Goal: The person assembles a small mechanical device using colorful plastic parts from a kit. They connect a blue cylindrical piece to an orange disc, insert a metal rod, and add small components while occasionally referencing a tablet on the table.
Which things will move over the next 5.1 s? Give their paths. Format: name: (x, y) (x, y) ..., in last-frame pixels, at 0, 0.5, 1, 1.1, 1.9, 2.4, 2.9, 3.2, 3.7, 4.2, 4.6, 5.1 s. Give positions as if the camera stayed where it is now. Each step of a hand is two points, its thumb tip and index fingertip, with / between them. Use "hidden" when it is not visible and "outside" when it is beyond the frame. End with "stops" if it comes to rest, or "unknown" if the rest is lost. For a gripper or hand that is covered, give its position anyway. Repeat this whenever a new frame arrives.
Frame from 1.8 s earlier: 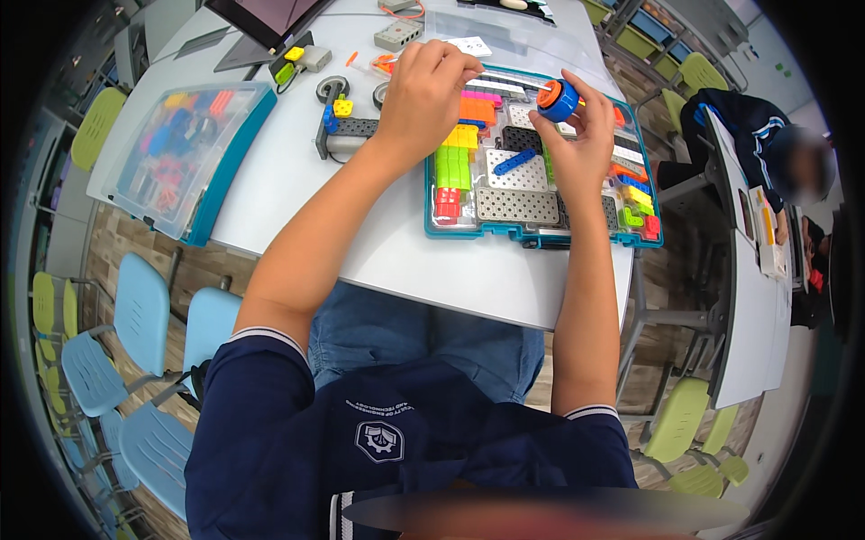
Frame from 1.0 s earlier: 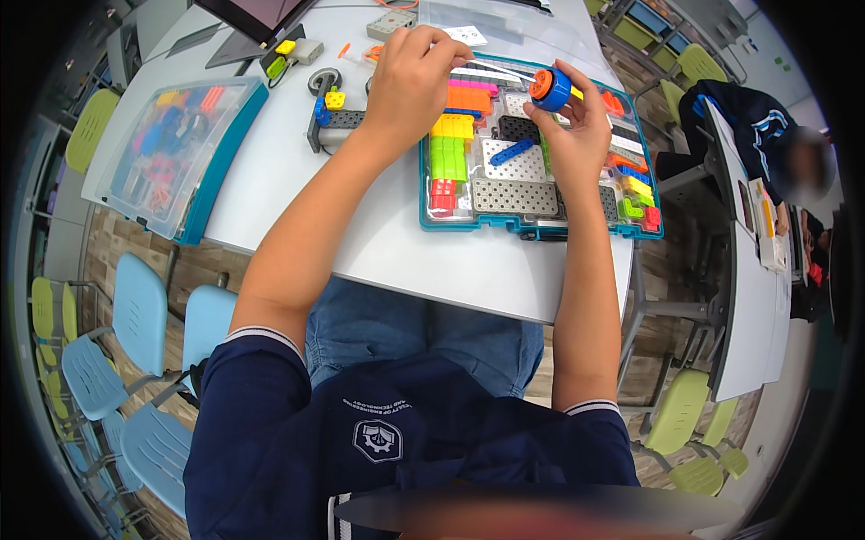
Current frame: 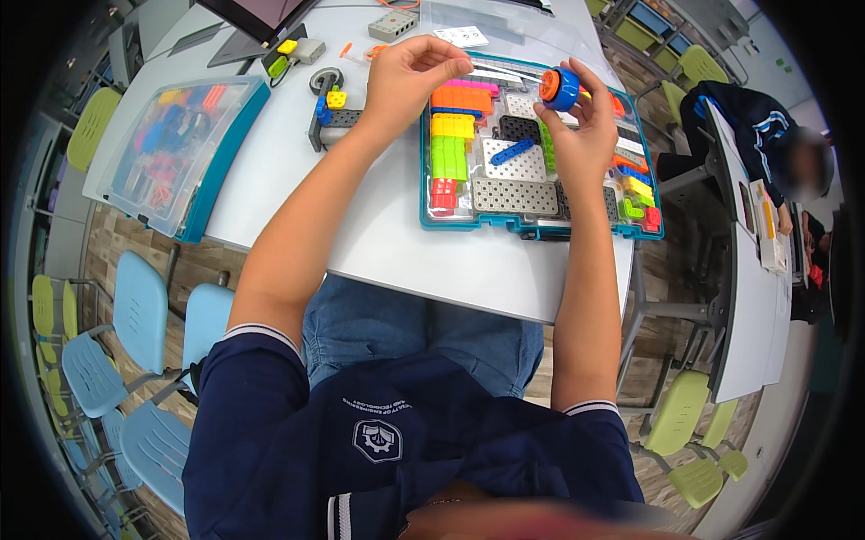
blue cylinder with orange disc and metal rod: (560, 89) (544, 86) (516, 93) (511, 96) (510, 94) (508, 95) (480, 96) (484, 99) (486, 97) (488, 97) stops
left hand: (467, 64)/(463, 59) (454, 62)/(449, 61) (459, 69)/(455, 70) (469, 66)/(463, 72) (506, 122)/(476, 68) (507, 119)/(477, 68) (498, 116)/(489, 67) (495, 121)/(487, 68) (501, 121)/(478, 61) (504, 120)/(482, 50) (503, 118)/(501, 88) (495, 117)/(499, 90)
right hand: (537, 102)/(565, 63) (524, 107)/(551, 60) (503, 118)/(524, 62) (502, 121)/(519, 64) (499, 118)/(516, 61) (504, 122)/(515, 62) (499, 130)/(488, 76) (498, 122)/(492, 76) (496, 124)/(491, 80) (498, 122)/(495, 80) (504, 122)/(500, 79) (505, 125)/(500, 80)

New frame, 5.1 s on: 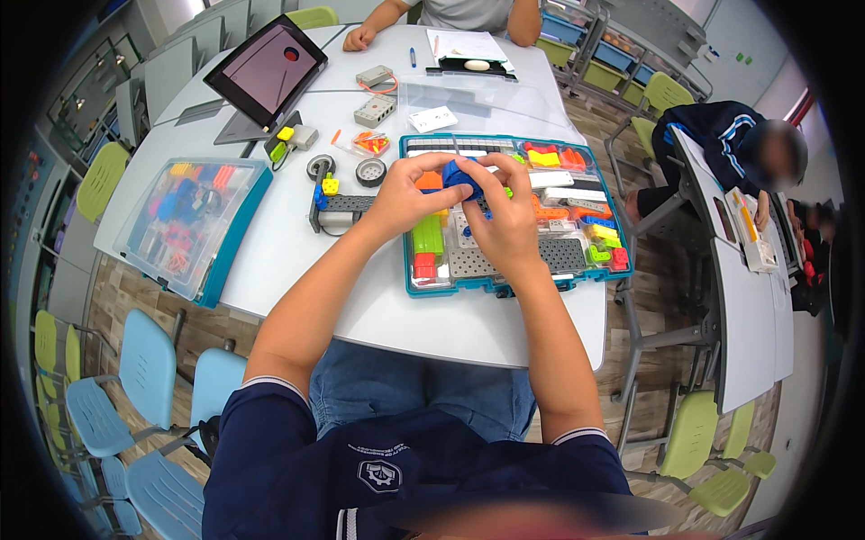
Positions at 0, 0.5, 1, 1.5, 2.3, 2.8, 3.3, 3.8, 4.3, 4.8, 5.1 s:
blue cylinder with orange disc and metal rod: (461, 177) (462, 175) (520, 150) (518, 159) (504, 167) stops
left hand: (463, 193)/(466, 168) (465, 188)/(461, 162) (466, 174)/(453, 135) (422, 140)/(418, 132) (266, 112)/(268, 98) (261, 101)/(259, 84) (264, 104)/(260, 92) (272, 115)/(267, 103) (273, 111)/(264, 92) (270, 109)/(259, 87) (273, 115)/(265, 94)
right hand: (473, 199)/(461, 162) (470, 196)/(466, 161) (500, 167)/(527, 131) (512, 169)/(520, 139) (497, 178)/(507, 146) stops

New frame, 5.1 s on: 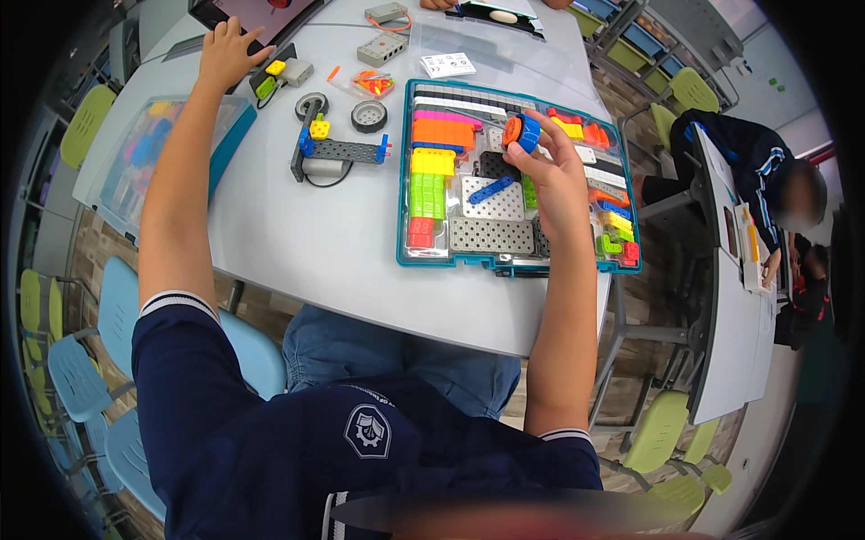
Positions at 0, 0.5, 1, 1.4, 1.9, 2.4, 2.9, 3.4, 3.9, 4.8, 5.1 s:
blue cylinder with orange disc and metal rod: (522, 132) (522, 132) (523, 132) (524, 132) (525, 131) (539, 123) (507, 127) (500, 129) (522, 126) stops
translucent lid of teal small-parts case: (149, 154) (149, 154) (149, 154) (149, 154) (149, 154) (149, 154) (149, 154) (149, 154) (149, 154) (148, 181) (116, 150)
left hand: (266, 47)/(259, 24) (258, 42)/(254, 21) (263, 48)/(265, 31) (259, 43)/(261, 23) (267, 28)/(270, 7) (459, 96)/(469, 80) (454, 119)/(447, 125) (448, 120)/(449, 118) (354, 140)/(362, 122) (117, 238)/(123, 228) (74, 186)/(81, 170)
right hand: (510, 144)/(526, 113) (510, 144)/(527, 112) (511, 146)/(526, 114) (512, 146)/(528, 113) (513, 144)/(529, 113) (524, 139)/(545, 99) (487, 154)/(512, 96) (483, 156)/(508, 101) (503, 140)/(530, 103) (505, 138)/(526, 102) (511, 138)/(529, 104)

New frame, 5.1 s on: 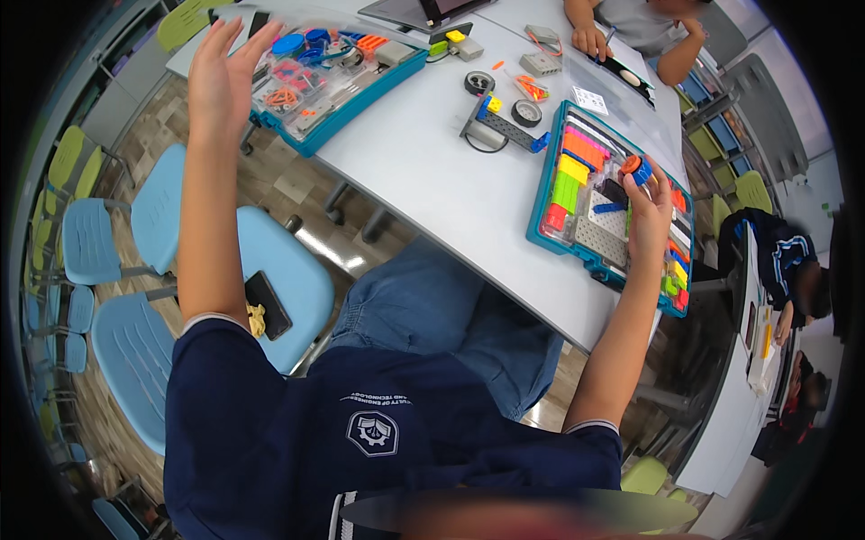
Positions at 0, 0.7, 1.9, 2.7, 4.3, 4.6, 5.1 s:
translucent lid of teal small-parts case: (300, 16) (300, 17) (314, 28) (314, 27) (324, 38) (321, 42) (313, 61)
small clear box of red and black parts: hidden hidden hidden hidden (332, 63) (344, 85) (351, 101)
left hand: (231, 22)/(231, 20) (287, 63)/(274, 29) (316, 73)/(295, 75) (314, 67)/(292, 77) (325, 44)/(335, 62) (342, 62)/(358, 78) (336, 85)/(354, 98)

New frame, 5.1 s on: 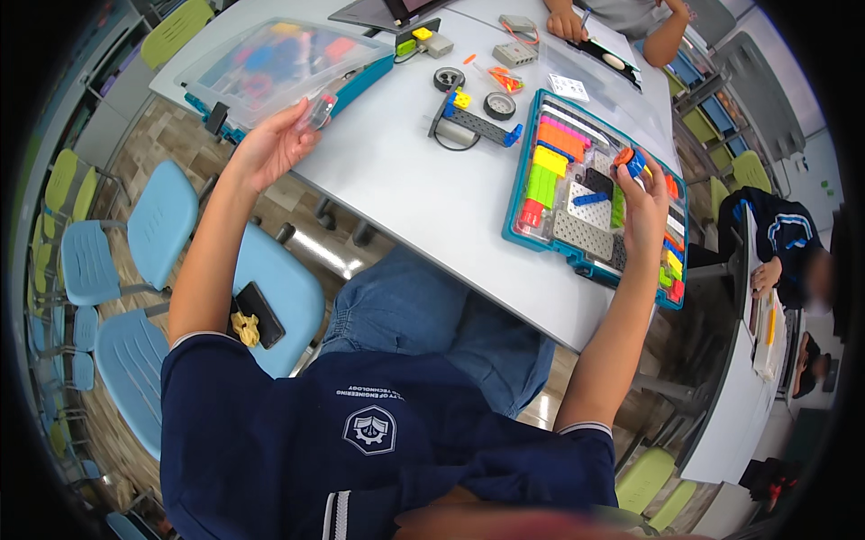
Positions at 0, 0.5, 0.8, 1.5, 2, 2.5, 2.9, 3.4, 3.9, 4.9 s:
blue cylinder with orange disc and metal rod: (629, 162) (631, 161) (631, 161) (635, 162) (647, 175) (591, 163) (584, 160) (573, 154) (575, 156) hidden
small clear box of red and black parts: (319, 111) (381, 156) (455, 176) (591, 90) (568, 87) (572, 85) (576, 88) (579, 93) (584, 103) (616, 147)
left hand: (302, 97)/(322, 107) (369, 147)/(390, 134) (459, 197)/(476, 159) (597, 106)/(589, 83) (573, 103)/(563, 79) (577, 101)/(568, 68) (584, 112)/(572, 75) (584, 117)/(579, 79) (588, 127)/(585, 91) (617, 172)/(621, 152)
right hand: (620, 167)/(636, 148) (622, 167)/(636, 149) (621, 166)/(635, 147) (622, 168)/(641, 152) (632, 178)/(651, 165) (578, 179)/(600, 151) (569, 174)/(593, 145) (561, 169)/(589, 138) (559, 173)/(591, 139) (630, 168)/(633, 148)

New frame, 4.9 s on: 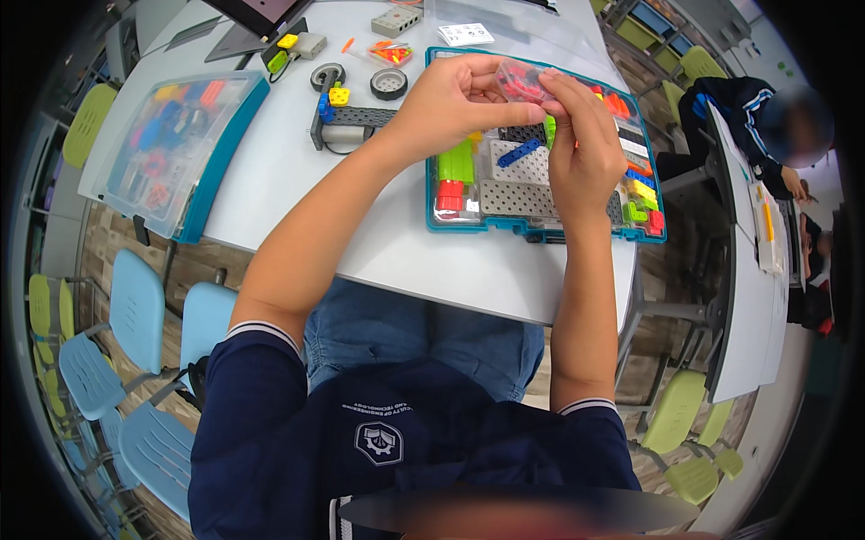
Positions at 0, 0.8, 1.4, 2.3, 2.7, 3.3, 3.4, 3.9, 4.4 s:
small clear box of red and black parts: (527, 85) (547, 109) (567, 146) (567, 151) (545, 115) (544, 113) (543, 113) (499, 62) (523, 87)
left hand: (537, 115)/(537, 88) (541, 147)/(552, 103) (550, 176)/(562, 128) (547, 180)/(565, 120) (538, 143)/(544, 84) (541, 142)/(543, 81) (538, 142)/(541, 82) (496, 85)/(483, 38) (514, 116)/(513, 59)
right hand: (554, 104)/(548, 79) (583, 87)/(577, 79) (612, 88)/(600, 89) (608, 84)/(601, 85) (554, 96)/(567, 90) (550, 102)/(565, 100) (552, 101)/(564, 99) (588, 87)/(585, 83) (558, 102)/(555, 88)

